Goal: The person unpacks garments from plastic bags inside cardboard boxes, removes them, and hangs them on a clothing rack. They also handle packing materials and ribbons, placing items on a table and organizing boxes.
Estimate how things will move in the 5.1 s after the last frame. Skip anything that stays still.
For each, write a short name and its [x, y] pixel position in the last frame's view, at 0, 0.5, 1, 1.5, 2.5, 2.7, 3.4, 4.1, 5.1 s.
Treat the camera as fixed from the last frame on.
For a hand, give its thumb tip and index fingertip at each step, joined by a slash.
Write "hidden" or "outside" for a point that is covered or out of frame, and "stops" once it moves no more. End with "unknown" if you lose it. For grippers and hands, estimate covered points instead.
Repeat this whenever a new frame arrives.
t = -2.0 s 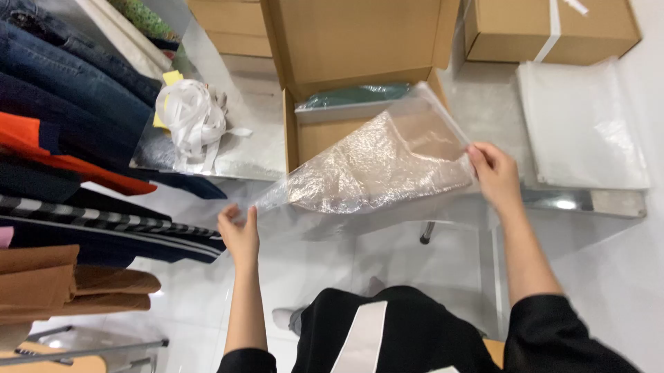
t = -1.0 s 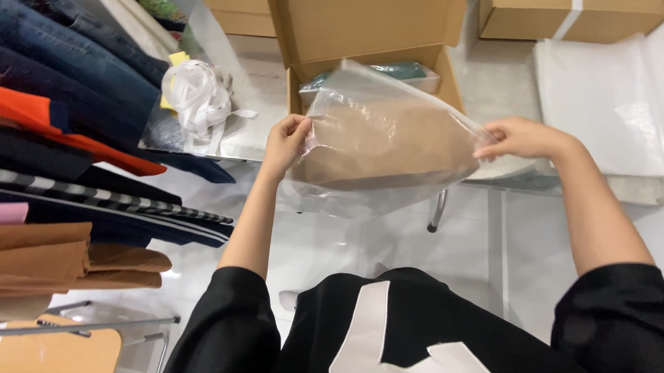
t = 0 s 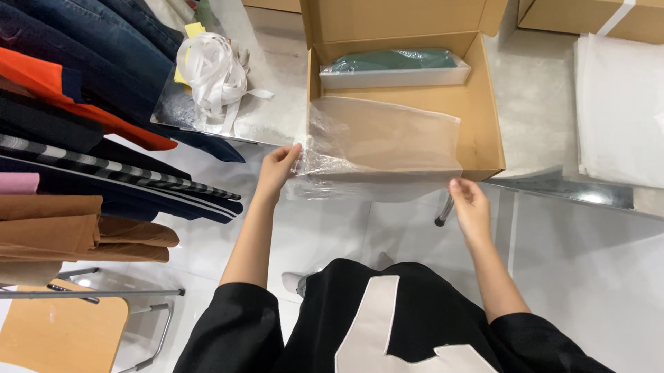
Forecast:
clear plastic zip bag: [379, 150] [401, 163] [425, 123] [387, 140] [408, 148] [489, 156] [613, 115] [614, 121] [608, 128]
left hand: [302, 145]/[302, 151] [301, 129]/[307, 126] [286, 83]/[297, 88] [303, 141]/[302, 145] [332, 105]/[336, 104] [417, 110]/[427, 74] [578, 99]/[559, 104] [583, 114]/[580, 118] [527, 105]/[528, 106]
right hand: [452, 179]/[454, 178] [511, 150]/[511, 147] [550, 100]/[565, 55] [460, 105]/[470, 91] [512, 144]/[517, 141] [600, 191]/[611, 191] [618, 174]/[632, 166] outside [636, 102]/[647, 84]

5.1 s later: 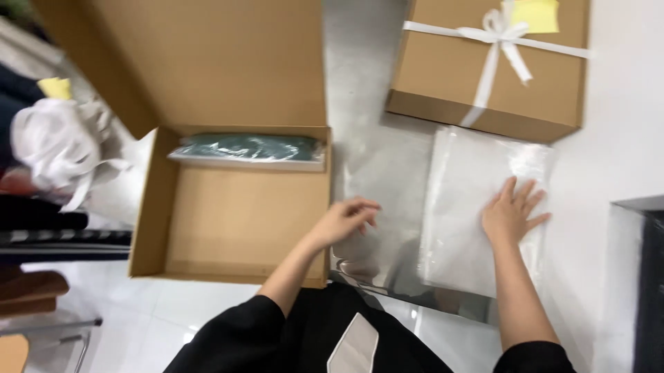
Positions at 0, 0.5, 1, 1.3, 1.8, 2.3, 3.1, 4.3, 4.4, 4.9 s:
clear plastic zip bag: [486, 212] [500, 214] stops
clear plastic zip bag: [249, 152] [249, 152] [238, 154] [227, 147] [220, 175] [219, 203] [194, 314] [220, 311] [214, 316] [193, 333]
dark green shirt: [249, 146] [249, 146] [241, 144] [231, 138] [228, 172] [232, 176] [210, 241] stops
left hand: [373, 212]/[379, 209] [209, 181]/[196, 172] [200, 156]/[194, 154] [183, 146]/[174, 143] [153, 150]/[166, 151] [161, 187]/[171, 186] [116, 331]/[123, 310] [192, 340]/[196, 349] [152, 337]/[152, 351] [165, 362]/[143, 351]
right hand: [500, 199]/[514, 180] [307, 176]/[311, 145] [311, 163]/[314, 135] [313, 154]/[328, 135] [332, 178]/[335, 166] [325, 239]/[335, 223] outside/[302, 372] outside outside outside

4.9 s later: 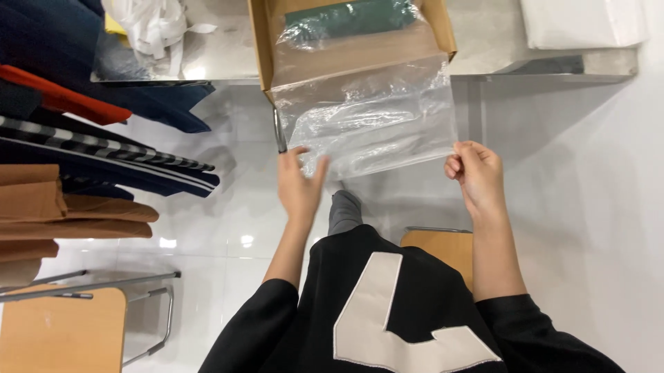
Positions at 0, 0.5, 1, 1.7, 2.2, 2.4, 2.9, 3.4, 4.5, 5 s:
clear plastic zip bag: [363, 93] [367, 98] [373, 93] [412, 60] [392, 118] [399, 113] [407, 105] [421, 41] outside [330, 5]
dark green shirt: [349, 21] [349, 21] [349, 21] [349, 21] [349, 21] [344, 10] [334, 9] outside [494, 13] [340, 108]
left hand: [326, 160]/[304, 152] [384, 166]/[392, 153] [336, 119]/[330, 118] [358, 25]/[350, 26] outside/[310, 14] outside outside outside outside [344, 106]/[338, 93]
right hand: [456, 146]/[457, 155] [467, 144]/[467, 156] [466, 126]/[478, 125] [362, 68]/[363, 75] [369, 55]/[365, 17] [368, 32]/[355, 1] [355, 15]/[358, 18] outside [513, 47]/[500, 67] [365, 120]/[358, 133]

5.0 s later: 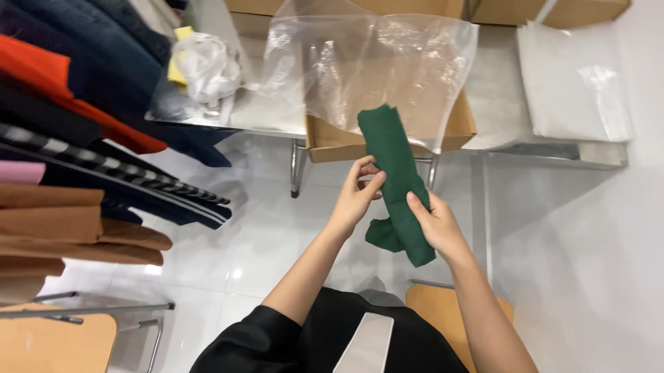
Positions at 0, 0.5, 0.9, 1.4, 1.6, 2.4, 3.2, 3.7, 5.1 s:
dark green shirt: [396, 184] [260, 199] [212, 191] [178, 221] [182, 214] [174, 225] [173, 219] [150, 232] [111, 226]
left hand: [384, 174]/[377, 161] [284, 189]/[282, 194] [255, 205]/[252, 199] [224, 212]/[211, 198] [232, 215]/[220, 198] [222, 195]/[231, 202] [216, 210]/[219, 188] [218, 220]/[219, 197] [178, 192]/[169, 182]
right hand: [405, 190]/[396, 200] [294, 204]/[309, 178] [270, 185]/[266, 181] [225, 203]/[223, 196] [235, 204]/[236, 194] [228, 226]/[227, 199] [237, 198]/[235, 196] [233, 193]/[234, 189] [198, 199]/[203, 178]

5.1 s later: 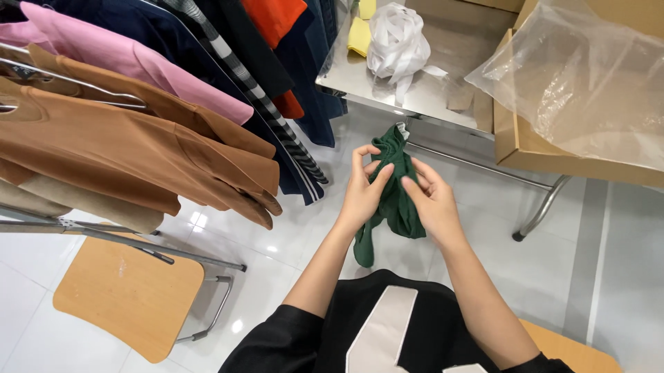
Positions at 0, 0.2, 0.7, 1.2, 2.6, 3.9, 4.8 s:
dark green shirt: [392, 192] [386, 190] [343, 147] [285, 100] [292, 124] [328, 136] [373, 124]
white wire hanger: hidden hidden hidden hidden outside [356, 96] [374, 74]
left hand: [390, 167]/[379, 155] [393, 166]/[382, 157] [343, 141]/[339, 141] [225, 88]/[218, 86] [270, 61]/[271, 57] [243, 79]/[247, 73] [279, 106]/[285, 102]
right hand: [403, 179]/[406, 158] [402, 172]/[401, 152] [359, 144]/[351, 121] [308, 55]/[289, 49] [335, 32]/[323, 19] [393, 82]/[396, 96] [365, 42]/[370, 77]

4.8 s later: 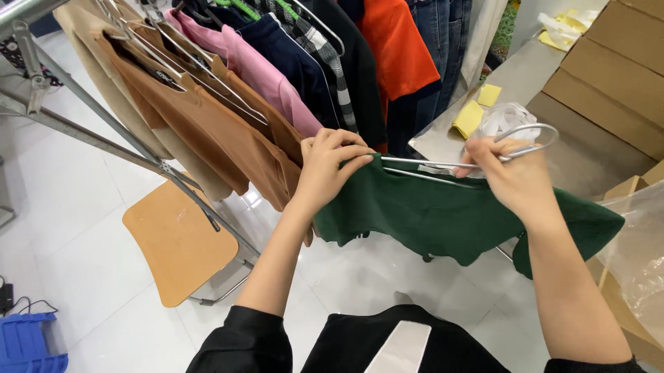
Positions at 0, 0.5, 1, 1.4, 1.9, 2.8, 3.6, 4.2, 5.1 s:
clear plastic zip bag: [633, 249] [633, 249] [633, 249] [633, 249] [633, 249] [633, 249] [653, 258] [660, 267] [652, 296]
dark green shirt: [446, 212] [393, 243] [294, 269] [207, 205] [147, 164] outside stops
white wire hanger: [467, 166] [400, 176] [266, 196] [143, 57] [124, 66] hidden hidden hidden hidden
left hand: [369, 158]/[376, 156] [327, 181]/[331, 181] [214, 194]/[219, 191] [188, 163]/[159, 145] [274, 208]/[263, 193] [539, 312]/[542, 313] [611, 278]/[615, 280] [600, 235]/[578, 243] [552, 246]/[552, 250]
right hand: [470, 137]/[461, 166] [465, 207]/[498, 213] [386, 249]/[378, 247] [202, 156]/[187, 147] [263, 186]/[250, 169] outside outside outside outside

